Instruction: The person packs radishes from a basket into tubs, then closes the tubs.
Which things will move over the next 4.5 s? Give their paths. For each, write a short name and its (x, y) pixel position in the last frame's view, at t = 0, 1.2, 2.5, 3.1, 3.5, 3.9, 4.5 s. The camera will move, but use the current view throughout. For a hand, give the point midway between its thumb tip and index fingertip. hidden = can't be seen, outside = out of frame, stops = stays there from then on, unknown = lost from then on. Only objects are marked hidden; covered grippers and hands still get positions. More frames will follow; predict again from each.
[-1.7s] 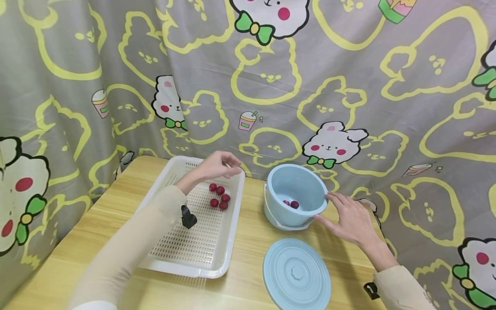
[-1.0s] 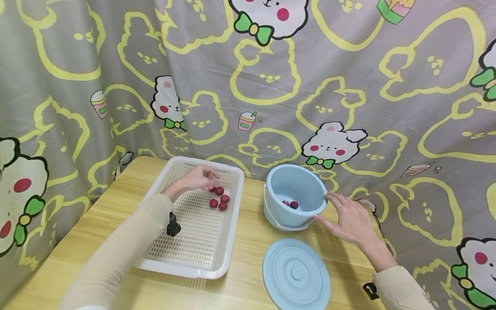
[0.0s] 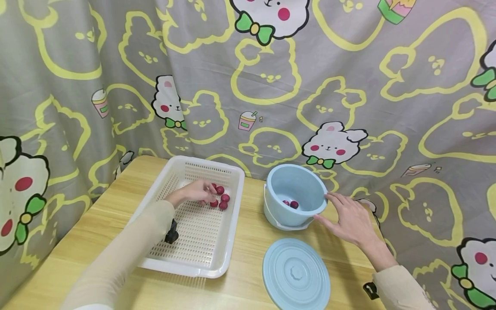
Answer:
red radish: (214, 203) (214, 202) (220, 185) (234, 180) (246, 178) (258, 177) (275, 177)
left hand: (215, 199) (215, 202) (221, 187) (236, 181) (247, 180) (260, 178) (277, 178)

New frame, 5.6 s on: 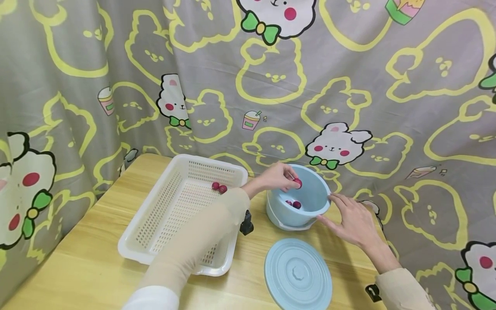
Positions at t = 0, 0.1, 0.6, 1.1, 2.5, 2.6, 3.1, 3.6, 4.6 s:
left hand: (299, 184) (300, 186) (302, 190) (303, 189) (282, 182) (278, 181) (254, 174) (230, 167) (212, 178)

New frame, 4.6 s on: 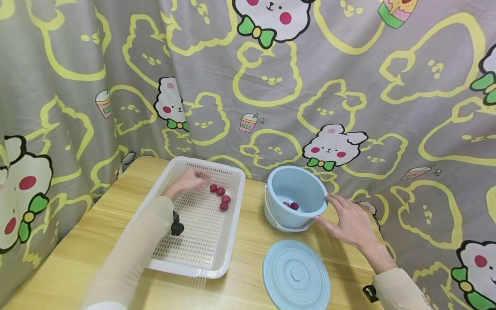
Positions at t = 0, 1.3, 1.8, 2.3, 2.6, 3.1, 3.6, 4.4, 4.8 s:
red radish: (213, 188) (214, 188) (214, 188) (212, 187) (209, 185) (209, 180) (214, 177) (233, 174) (248, 174)
left hand: (210, 180) (213, 188) (214, 190) (212, 190) (210, 187) (209, 182) (214, 178) (233, 175) (250, 175)

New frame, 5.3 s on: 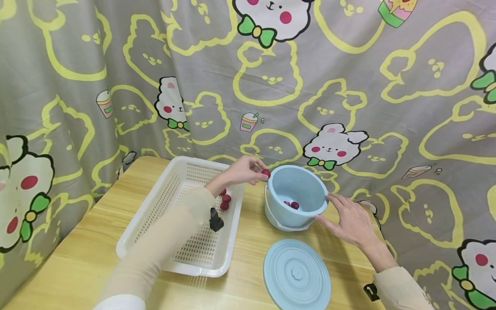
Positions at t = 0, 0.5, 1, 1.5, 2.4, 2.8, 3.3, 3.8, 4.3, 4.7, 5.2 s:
red radish: (266, 174) (281, 175) (291, 181) (296, 187) hidden hidden hidden hidden hidden hidden hidden
left hand: (268, 175) (283, 177) (293, 183) (299, 190) (298, 188) (291, 188) (276, 184) (254, 178) (236, 175) (226, 180) (222, 186)

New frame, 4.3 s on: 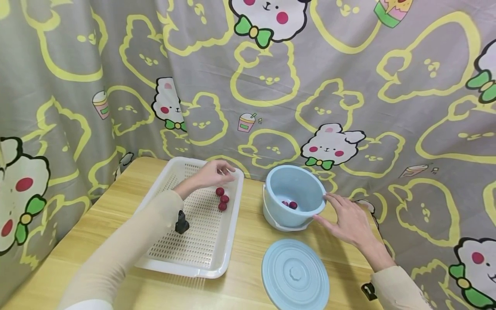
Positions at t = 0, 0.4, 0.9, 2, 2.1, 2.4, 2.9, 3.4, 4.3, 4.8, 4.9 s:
red radish: (219, 192) (219, 192) (219, 192) (220, 191) (220, 191) (220, 191) (222, 191) (220, 190) (228, 180) (238, 168) (239, 168)
left hand: (234, 176) (223, 181) (220, 187) (219, 190) (219, 191) (221, 192) (223, 193) (221, 192) (228, 181) (238, 169) (239, 168)

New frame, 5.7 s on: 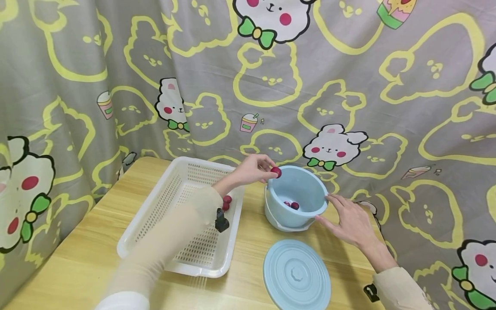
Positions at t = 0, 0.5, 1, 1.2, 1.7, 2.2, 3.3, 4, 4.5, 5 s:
red radish: (276, 172) (288, 175) (292, 179) (295, 182) (296, 187) hidden hidden hidden hidden hidden
left hand: (277, 173) (290, 176) (294, 180) (296, 183) (299, 188) (299, 190) (288, 181) (256, 171) (236, 172) (226, 186)

